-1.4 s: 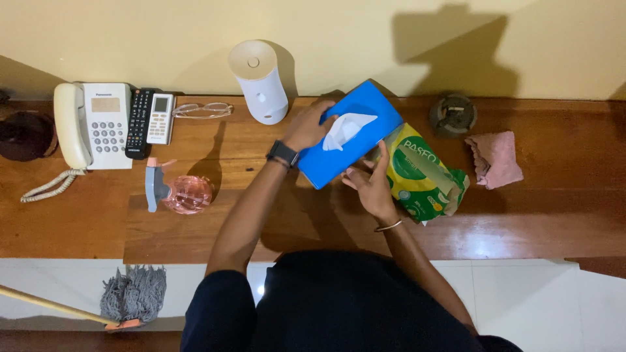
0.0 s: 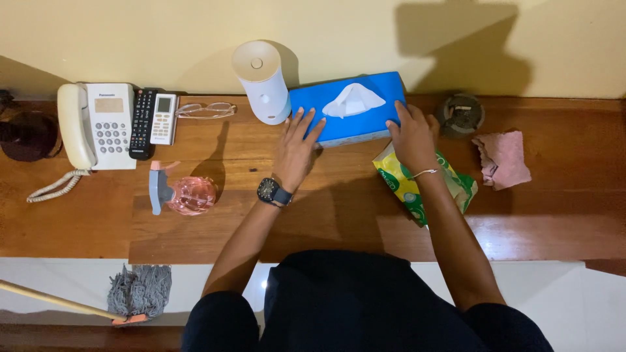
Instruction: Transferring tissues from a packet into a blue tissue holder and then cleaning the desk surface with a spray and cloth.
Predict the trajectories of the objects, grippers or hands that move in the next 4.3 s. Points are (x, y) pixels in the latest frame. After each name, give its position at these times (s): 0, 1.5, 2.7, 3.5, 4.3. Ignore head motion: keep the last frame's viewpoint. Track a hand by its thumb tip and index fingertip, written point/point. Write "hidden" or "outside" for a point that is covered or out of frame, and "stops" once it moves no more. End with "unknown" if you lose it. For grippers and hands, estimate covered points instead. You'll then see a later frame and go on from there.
blue tissue box: (347, 110) (349, 105) (339, 99) stops
green and yellow tissue packet: (421, 186) (421, 186) (421, 186) (421, 186) (424, 145)
white cylindrical humidifier: (262, 82) (256, 80) (234, 76) (241, 83) (241, 83)
round glass ashtray: (460, 114) (460, 114) (468, 102) (484, 110) (488, 113)
left hand: (315, 145)/(324, 119) (279, 96)/(230, 75) (263, 94)/(205, 75) (329, 105)/(274, 76) (436, 145)/(473, 137)
right hand: (389, 124)/(398, 102) (376, 131)/(391, 99) (448, 105)/(477, 85) (461, 130)/(513, 96) (468, 129)/(514, 97)

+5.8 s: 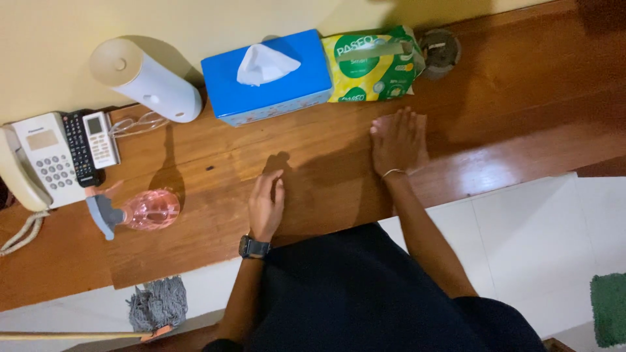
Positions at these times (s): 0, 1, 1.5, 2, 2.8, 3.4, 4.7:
pink cloth: (401, 140) (357, 190) (350, 194) (257, 211) (246, 196) (266, 160) (211, 178)
pink spray bottle: (141, 210) (141, 210) (141, 210) (141, 210) (146, 220) (205, 255) (188, 267)
left hand: (281, 182)/(282, 172) (257, 202)/(252, 186) (256, 205)/(250, 186) (204, 227)/(190, 221) (167, 191)/(164, 175) (220, 218)/(222, 198) (192, 231)/(188, 211)
right hand: (374, 126)/(401, 109) (349, 194)/(350, 185) (328, 188)/(349, 165) (267, 212)/(256, 200) (235, 196)/(248, 169) (255, 150)/(265, 127) (213, 174)/(213, 154)

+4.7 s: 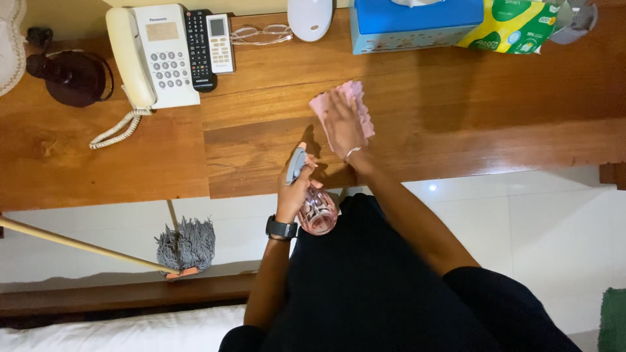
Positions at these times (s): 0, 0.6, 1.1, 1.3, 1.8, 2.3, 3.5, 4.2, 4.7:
pink cloth: (342, 113) (358, 116) (358, 159) (393, 152) (363, 122) (318, 120) (302, 138) (342, 147) (325, 139)
pink spray bottle: (312, 198) (305, 202) (306, 202) (307, 202) (308, 196) (293, 199) (293, 216) (285, 211) (220, 216)
left hand: (309, 166)/(303, 146) (302, 173)/(297, 154) (298, 174)/(300, 160) (301, 174)/(296, 153) (298, 168)/(304, 153) (281, 174)/(285, 160) (284, 188)/(286, 176) (277, 183)/(281, 171) (221, 185)/(228, 168)
right hand: (327, 114)/(331, 94) (338, 119)/(340, 98) (342, 179)/(329, 163) (379, 162)/(362, 150) (344, 130)/(346, 110) (302, 143)/(299, 118) (300, 165)/(286, 138) (327, 154)/(331, 130) (295, 135)/(316, 114)

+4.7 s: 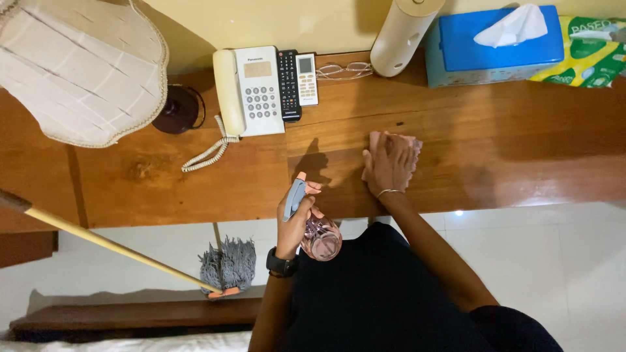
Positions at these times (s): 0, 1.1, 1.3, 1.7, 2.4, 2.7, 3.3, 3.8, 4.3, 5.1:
pink cloth: (395, 155) (305, 162) (300, 142) (307, 189) (417, 134) (498, 148) (396, 174) (359, 174) (438, 156) (339, 214)
pink spray bottle: (315, 227) (286, 235) (285, 236) (288, 233) (305, 229) (309, 228) (318, 225) (276, 237) (241, 247) (219, 275)
left hand: (309, 198)/(313, 183) (286, 205)/(293, 199) (284, 206)/(288, 188) (288, 202)/(295, 194) (312, 199)/(319, 193) (318, 198)/(325, 191) (330, 199)/(337, 174) (287, 209)/(294, 205) (249, 217)/(257, 200) (227, 248)/(235, 221)
right hand: (365, 151)/(385, 131) (288, 189)/(278, 174) (280, 170)/(278, 159) (288, 210)/(282, 188) (401, 161)/(392, 126) (480, 139)/(494, 120) (366, 177)/(382, 155) (341, 192)/(335, 165) (419, 153)/(428, 141) (314, 209)/(324, 192)

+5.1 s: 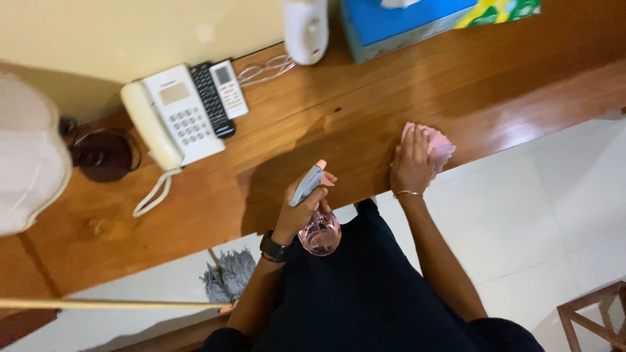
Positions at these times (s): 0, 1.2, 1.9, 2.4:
pink cloth: (428, 148) (326, 108) (433, 114) (402, 106)
pink spray bottle: (317, 220) (309, 234) (309, 236) (306, 230)
left hand: (322, 190)/(324, 162) (311, 207)/(310, 181) (315, 212)/(316, 186) (309, 207)/(309, 185)
right hand: (397, 146)/(408, 126) (314, 139)/(294, 115) (404, 150)/(405, 106) (377, 126)/(371, 101)

